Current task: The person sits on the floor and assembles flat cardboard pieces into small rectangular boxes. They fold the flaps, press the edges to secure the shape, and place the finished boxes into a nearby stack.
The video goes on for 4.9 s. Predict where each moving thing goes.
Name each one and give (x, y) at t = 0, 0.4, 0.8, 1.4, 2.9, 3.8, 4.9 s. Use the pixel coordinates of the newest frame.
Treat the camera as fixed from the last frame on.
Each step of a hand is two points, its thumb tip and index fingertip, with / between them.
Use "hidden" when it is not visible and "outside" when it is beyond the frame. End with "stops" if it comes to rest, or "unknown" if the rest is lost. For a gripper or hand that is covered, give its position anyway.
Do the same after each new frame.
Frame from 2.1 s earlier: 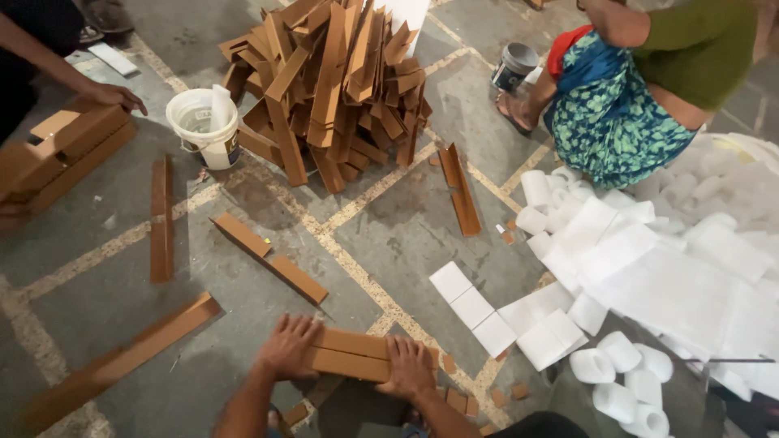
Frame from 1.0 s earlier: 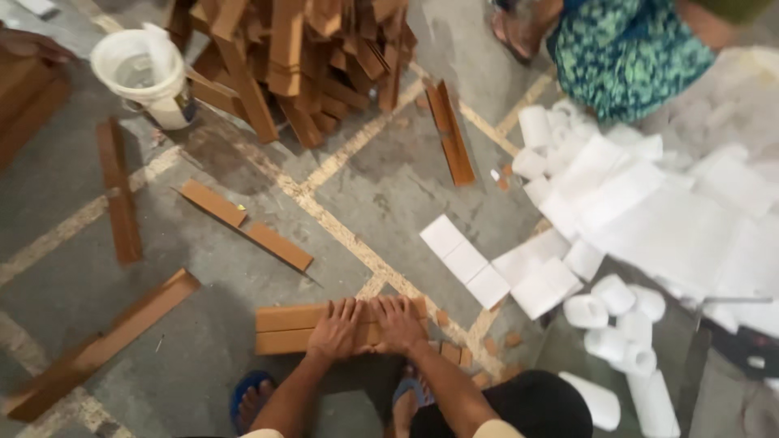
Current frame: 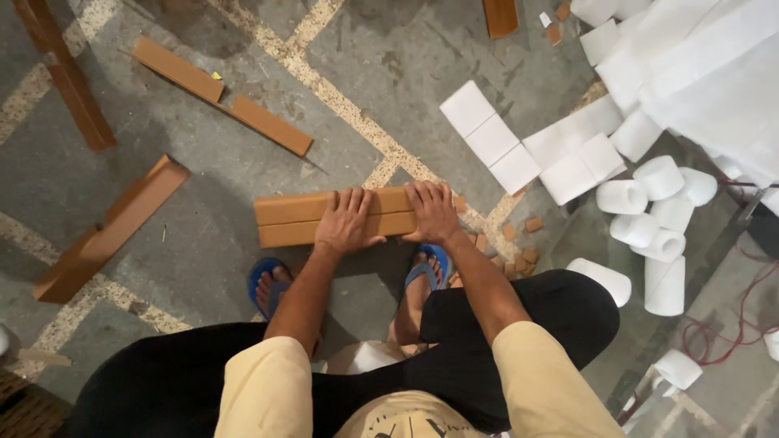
bundle of folded brown cardboard pieces: (351, 215) (354, 212) (359, 204) (357, 201) (358, 204) (352, 206) (348, 203)
left hand: (382, 241)/(365, 189) (385, 237)/(372, 188) (391, 208)/(373, 174) (314, 178)/(291, 156) (345, 204)/(325, 168) (364, 180)/(344, 159) (275, 173)/(250, 161)
right hand: (404, 237)/(409, 184) (396, 237)/(399, 187) (395, 226)/(395, 174) (394, 228)/(398, 172) (391, 230)/(395, 176) stops

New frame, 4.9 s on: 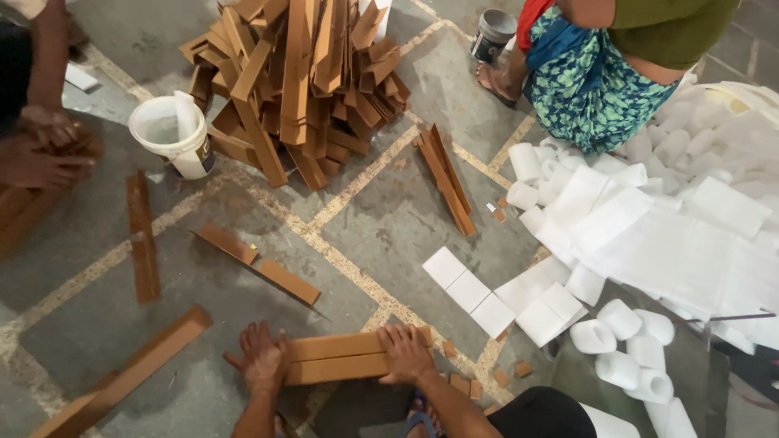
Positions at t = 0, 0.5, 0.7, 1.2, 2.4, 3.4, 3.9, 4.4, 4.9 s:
bundle of folded brown cardboard pieces: (344, 356) (347, 358) (344, 354) (345, 357) (346, 357) (332, 364) (339, 360) (350, 368) (365, 362)
left hand: (283, 332)/(263, 322) (367, 342)/(345, 320) (379, 341)/(357, 318) (347, 357)/(331, 323) (356, 382)/(348, 331) (287, 405)/(285, 350) (339, 391)/(323, 335) (367, 379)/(355, 344) (379, 395)/(367, 345)

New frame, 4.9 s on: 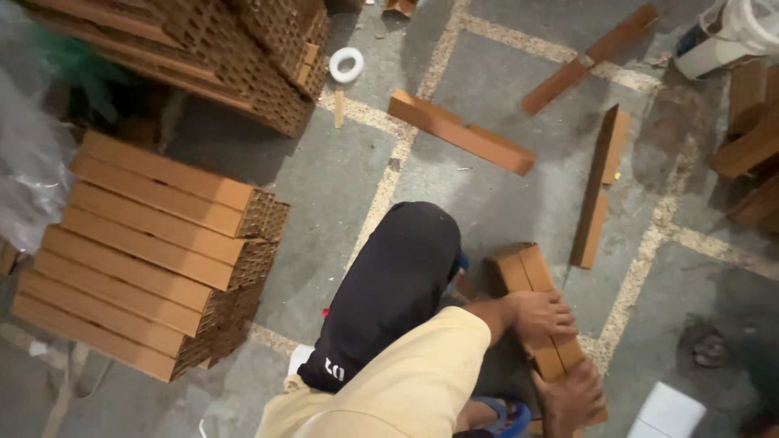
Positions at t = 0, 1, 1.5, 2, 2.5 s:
bundle of folded brown cardboard pieces: (550, 333) (531, 310) stops
left hand: (522, 357)/(570, 333) (516, 337)/(560, 305) (514, 336)/(560, 304) (519, 337)/(566, 304) (547, 344)/(558, 310)
right hand: (531, 368)/(589, 357) (514, 351)/(580, 338) (528, 368)/(588, 354) (525, 366)/(589, 351) (514, 360)/(570, 344)

